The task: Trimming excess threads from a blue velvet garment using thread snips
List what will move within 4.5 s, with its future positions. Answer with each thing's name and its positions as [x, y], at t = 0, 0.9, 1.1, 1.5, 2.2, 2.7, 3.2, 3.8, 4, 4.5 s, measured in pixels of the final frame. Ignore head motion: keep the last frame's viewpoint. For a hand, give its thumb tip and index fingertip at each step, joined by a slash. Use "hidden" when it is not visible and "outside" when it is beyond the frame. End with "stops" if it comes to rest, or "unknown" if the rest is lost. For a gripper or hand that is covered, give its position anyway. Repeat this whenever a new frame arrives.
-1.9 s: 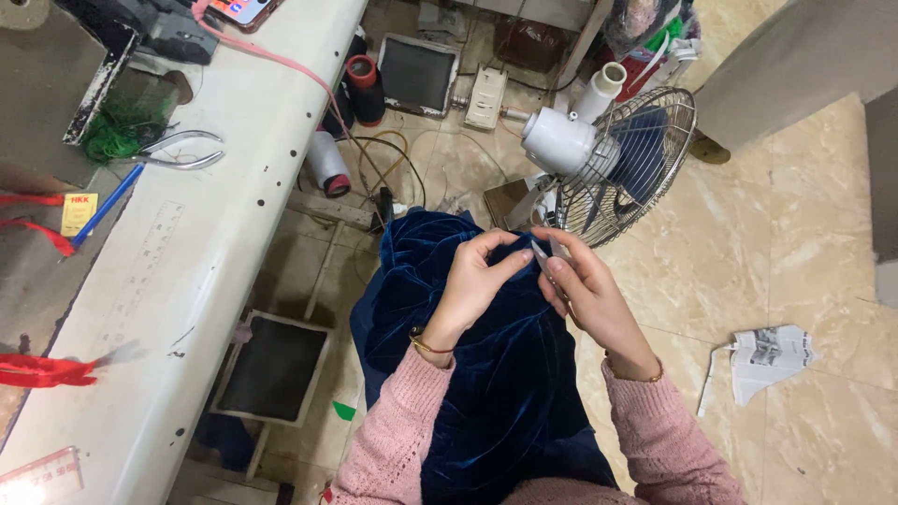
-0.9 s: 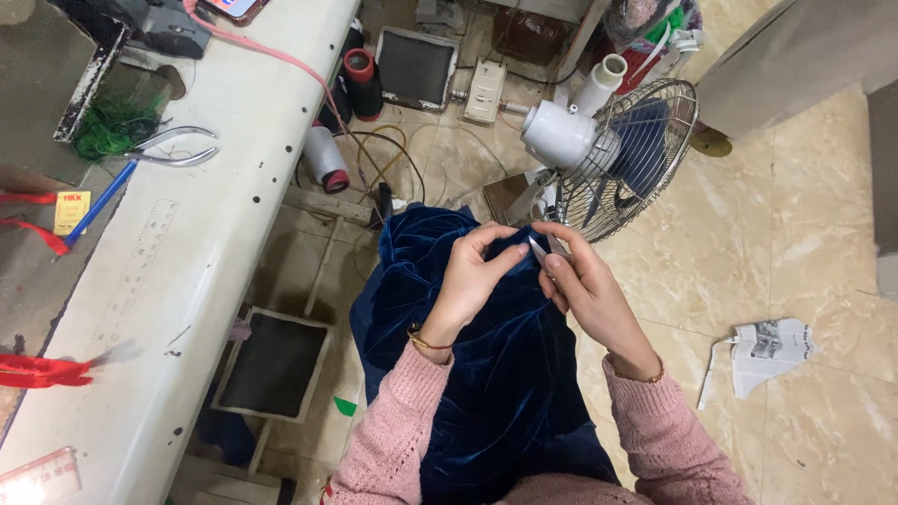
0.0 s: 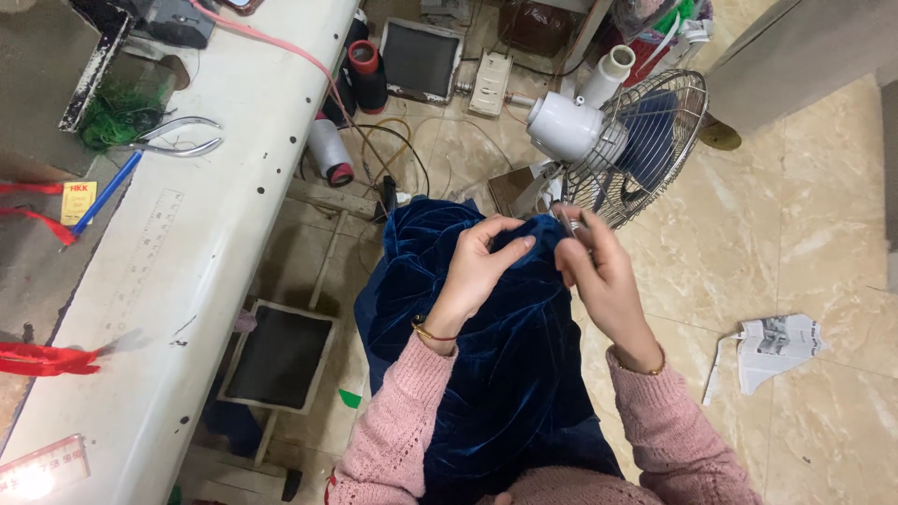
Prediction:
blue velvet garment: [487, 344] [489, 344] [491, 344] [494, 345] [495, 337] [487, 335] [463, 318] [458, 324] [475, 329] [486, 323]
metal thread snips: [577, 238] [607, 239] [597, 245] [587, 260] [585, 249] [576, 248] [578, 258] [580, 282] [587, 266] [569, 262]
left hand: [533, 245]/[530, 230] [539, 252]/[536, 238] [542, 253]/[540, 236] [530, 252]/[537, 234] [545, 253]/[548, 239] [534, 241]/[536, 229] [473, 249]/[479, 234] [550, 280]/[514, 299] [542, 260]/[526, 274] [538, 253]/[526, 259]
right hand: [568, 241]/[561, 210] [591, 220]/[582, 228] [568, 232]/[560, 223] [550, 256]/[550, 243] [554, 243]/[552, 243] [544, 250]/[548, 239] [534, 262]/[542, 252] [549, 287]/[551, 273] [560, 270]/[558, 244] [546, 253]/[551, 244]

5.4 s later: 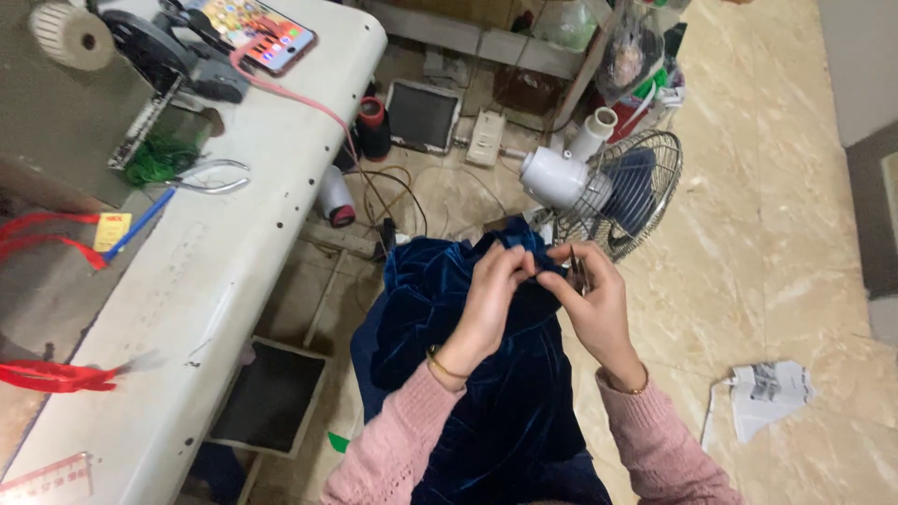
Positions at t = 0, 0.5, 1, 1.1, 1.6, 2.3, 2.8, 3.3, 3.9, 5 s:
blue velvet garment: [484, 362] [487, 372] [486, 370] [487, 369] [488, 369] [484, 371] [485, 370] [484, 369] [478, 353] [465, 344]
metal thread snips: [579, 275] [593, 264] [569, 287] [561, 292] [557, 293] [556, 300] [561, 295] [568, 279] [570, 269] [560, 278]
left hand: [518, 252]/[526, 277] [530, 260]/[530, 265] [522, 249]/[522, 266] [522, 249]/[521, 267] [523, 251]/[522, 271] [521, 249]/[521, 265] [524, 249]/[524, 267] [528, 251]/[527, 268] [521, 246]/[519, 266] [511, 257]/[509, 270]
right hand: [542, 273]/[553, 253] [560, 261]/[562, 260] [569, 273]/[565, 241] [553, 281]/[551, 242] [551, 276]/[547, 247] [552, 280]/[545, 249] [562, 272]/[554, 249] [542, 267]/[543, 258] [555, 258]/[551, 259] [532, 274]/[536, 271]

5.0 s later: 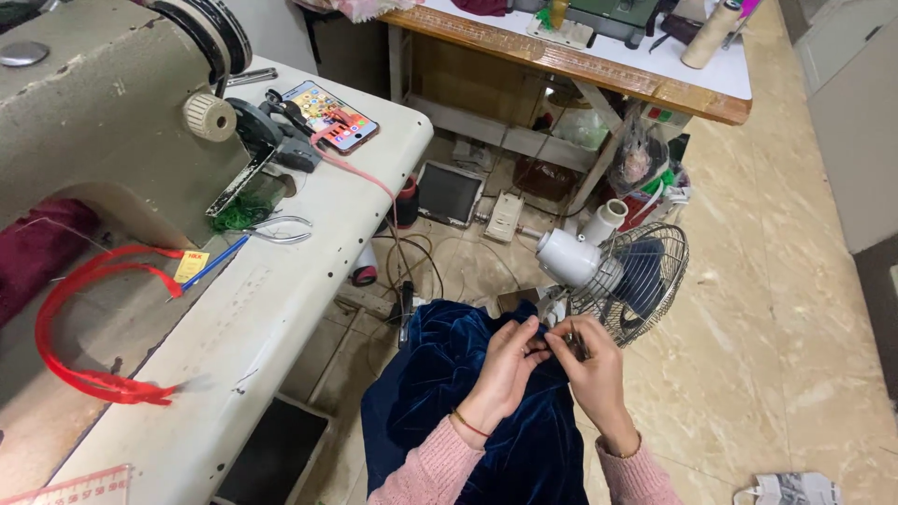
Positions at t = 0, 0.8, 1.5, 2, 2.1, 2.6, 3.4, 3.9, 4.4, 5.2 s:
blue velvet garment: [484, 403] [476, 383] [487, 416] [501, 427] [501, 425] [490, 426] [496, 432] [499, 431] [496, 430] [485, 409]
metal thread snips: [577, 345] [563, 367] [600, 342] [611, 330] [612, 330] [579, 358] [620, 336] [624, 331] [592, 350] [593, 337]
left hand: [531, 323]/[529, 336] [516, 320]/[514, 317] [553, 321]/[540, 322] [548, 312]/[545, 316] [547, 311]/[544, 317] [533, 312]/[531, 322] [546, 335]/[544, 321] [545, 334]/[544, 324] [556, 344]/[551, 343] [547, 340]/[535, 334]
right hand: [551, 339]/[554, 337] [549, 348]/[543, 342] [569, 337]/[574, 329] [580, 316]/[582, 314] [587, 314]/[589, 310] [541, 355]/[563, 336] [582, 329]/[581, 316] [592, 308]/[590, 314] [556, 345]/[558, 333] [558, 331]/[555, 323]

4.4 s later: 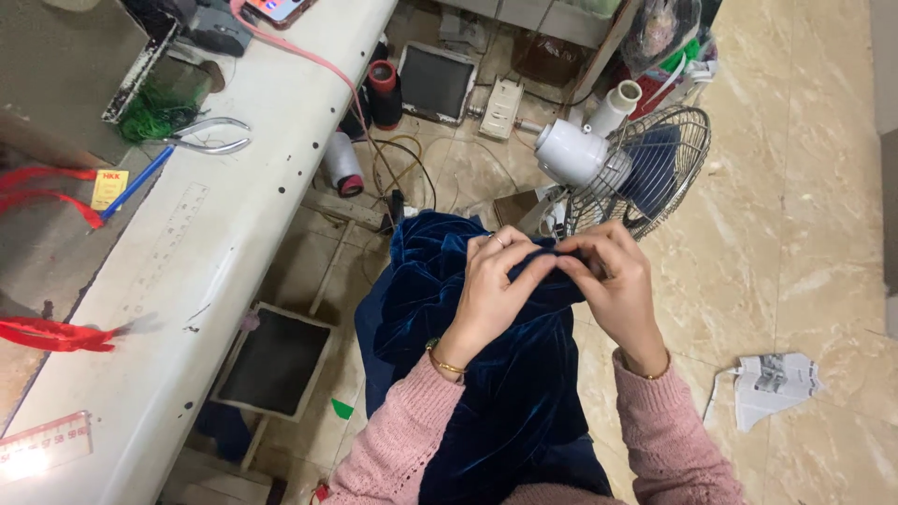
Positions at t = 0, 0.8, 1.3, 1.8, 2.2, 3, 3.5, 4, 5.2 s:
blue velvet garment: [484, 353] [472, 338] [473, 323] [477, 328] [480, 321] [486, 356] [485, 354] [484, 353] [481, 326]
metal thread snips: [596, 264] [601, 252] [597, 255] [593, 249] [598, 241] [565, 275] [561, 273] [560, 273] [593, 258]
left hand: [555, 260]/[549, 258] [548, 260]/[532, 252] [547, 257]/[545, 241] [548, 259]/[545, 247] [537, 252]/[535, 242] [526, 248]/[539, 238] [534, 253]/[542, 240] [537, 253]/[544, 243] [542, 255]/[548, 254]
right hand: [554, 259]/[558, 246] [558, 245]/[555, 236] [568, 252]/[559, 235] [575, 243]/[569, 247] [580, 237]/[582, 219] [561, 265]/[553, 229] [555, 264]/[553, 228] [556, 264]/[554, 230] [576, 241]/[567, 249]

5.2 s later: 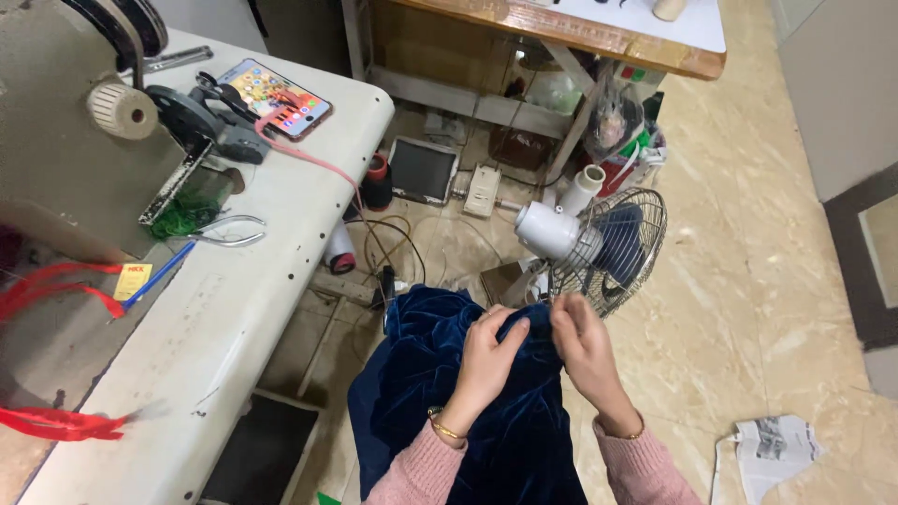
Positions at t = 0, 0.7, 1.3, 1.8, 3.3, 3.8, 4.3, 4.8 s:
blue velvet garment: [474, 396] [467, 396] [466, 411] [474, 413] [484, 428] stops
metal thread snips: [572, 325] [571, 331] [588, 380] [568, 374] [565, 335] [564, 312] [567, 313] [563, 320]
left hand: [527, 324]/[532, 323] [523, 340]/[513, 325] [522, 395]/[519, 385] [510, 404]/[523, 372] [534, 312]/[526, 330] [522, 315]/[521, 317] [528, 321]/[527, 335] [518, 316]/[521, 316]
right hand: [556, 310]/[549, 318] [544, 330]/[542, 320] [553, 388]/[556, 385] [545, 390]/[541, 379] [533, 334]/[543, 324] [529, 314]/[534, 305] [535, 303]/[536, 303] [527, 320]/[532, 313]

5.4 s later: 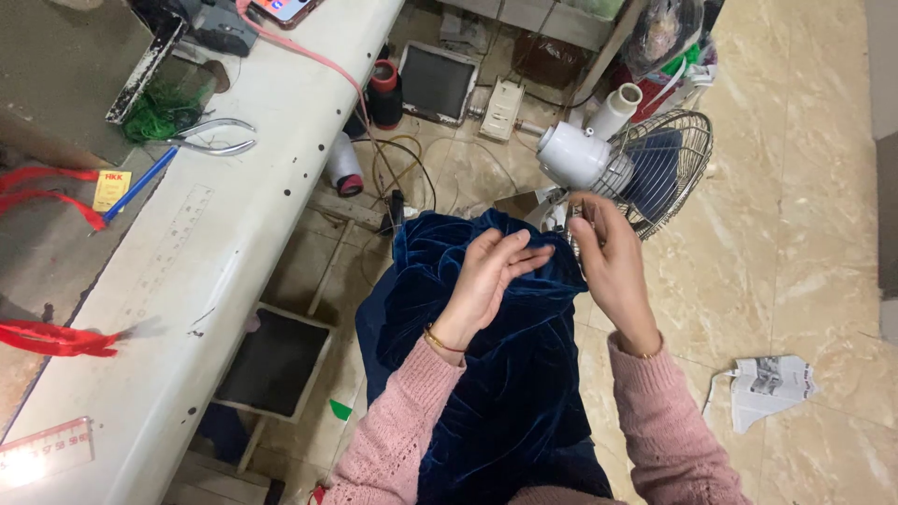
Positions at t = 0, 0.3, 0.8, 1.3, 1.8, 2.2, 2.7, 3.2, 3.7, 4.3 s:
metal thread snips: [585, 233] [565, 277] [554, 273] [556, 269] [563, 275] [586, 259] [592, 252] [598, 245] [598, 243] [559, 272]
left hand: [525, 231]/[512, 248] [522, 228]/[513, 244] [522, 227]/[510, 248] [523, 229]/[513, 250] [526, 229]/[517, 253] [530, 227]/[521, 251] [547, 240]/[516, 192] [536, 240]/[540, 240] [538, 241]/[543, 237] [534, 242]/[534, 232]
right hand: [573, 220]/[570, 206] [566, 261]/[556, 221] [547, 262]/[539, 229] [551, 255]/[542, 231] [561, 253]/[545, 230] [569, 255]/[558, 231] [564, 249]/[563, 245] [577, 230]/[568, 239] [578, 225]/[572, 217] [555, 262]/[545, 226]

